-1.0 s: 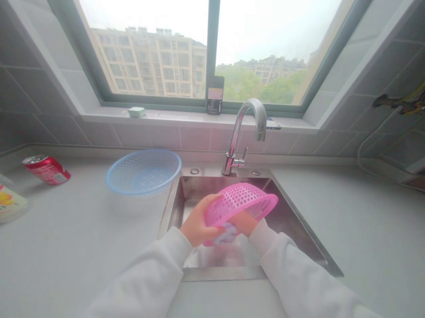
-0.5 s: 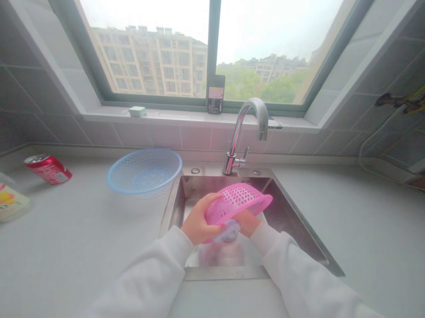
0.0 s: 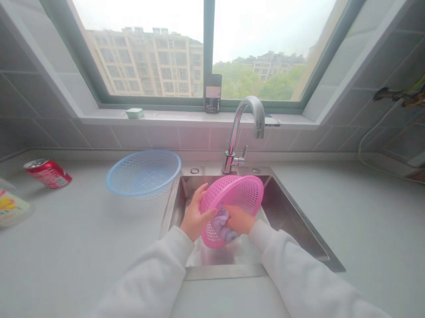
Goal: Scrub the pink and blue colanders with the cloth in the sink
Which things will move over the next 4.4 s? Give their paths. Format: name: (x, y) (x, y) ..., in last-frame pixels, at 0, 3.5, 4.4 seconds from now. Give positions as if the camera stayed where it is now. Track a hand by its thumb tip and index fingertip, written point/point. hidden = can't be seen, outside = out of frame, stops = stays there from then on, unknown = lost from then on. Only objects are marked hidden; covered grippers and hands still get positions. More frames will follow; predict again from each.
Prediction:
light purple cloth: (222, 226) (226, 233) (233, 210)
left hand: (217, 208)/(207, 185) (226, 224)/(222, 194) (224, 227)/(221, 193)
right hand: (220, 222)/(215, 217) (216, 210)/(212, 204) (228, 196)/(227, 197)

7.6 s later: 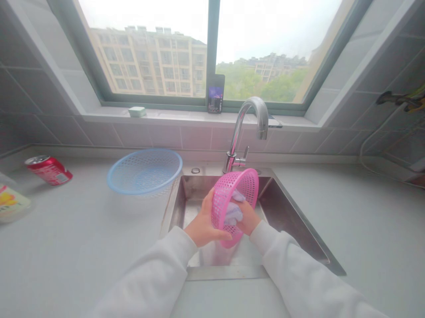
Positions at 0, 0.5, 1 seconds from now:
left hand: (231, 238)/(214, 187) (230, 230)/(216, 185) (226, 222)/(218, 187)

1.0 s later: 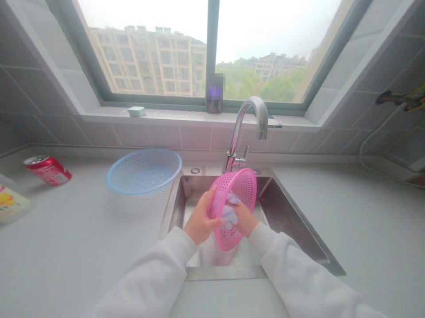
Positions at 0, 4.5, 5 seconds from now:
light purple cloth: (230, 212) (244, 201) (219, 228)
left hand: (225, 222)/(217, 187) (219, 207)/(216, 191) (215, 206)/(207, 185)
right hand: (221, 201)/(217, 198) (237, 189)/(237, 190) (213, 229)/(211, 218)

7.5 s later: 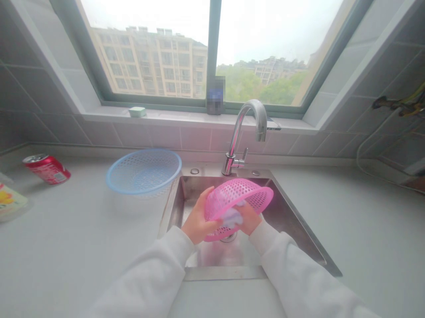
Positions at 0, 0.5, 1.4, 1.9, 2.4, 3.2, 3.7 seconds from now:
light purple cloth: (232, 217) (222, 230) (219, 224) (223, 228) (223, 227) (221, 229) (221, 232)
left hand: (224, 220)/(214, 189) (220, 216)/(211, 189) (217, 213)/(212, 190) (217, 215)/(214, 192) (219, 222)/(220, 198) (218, 211)/(213, 195) (219, 213)/(215, 197)
right hand: (223, 205)/(225, 213) (215, 221)/(211, 212) (215, 211)/(210, 208) (219, 221)/(213, 215) (218, 211)/(213, 207) (218, 223)/(213, 218) (216, 223)/(212, 220)

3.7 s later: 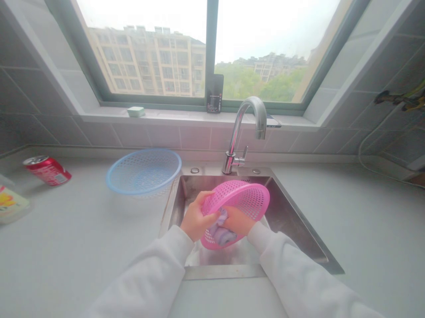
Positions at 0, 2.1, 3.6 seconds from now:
pink plastic colander: (235, 209) (228, 209) (232, 196)
light purple cloth: (222, 231) hidden (242, 205)
left hand: (219, 212)/(215, 196) (225, 223)/(219, 193) (226, 227)/(212, 185)

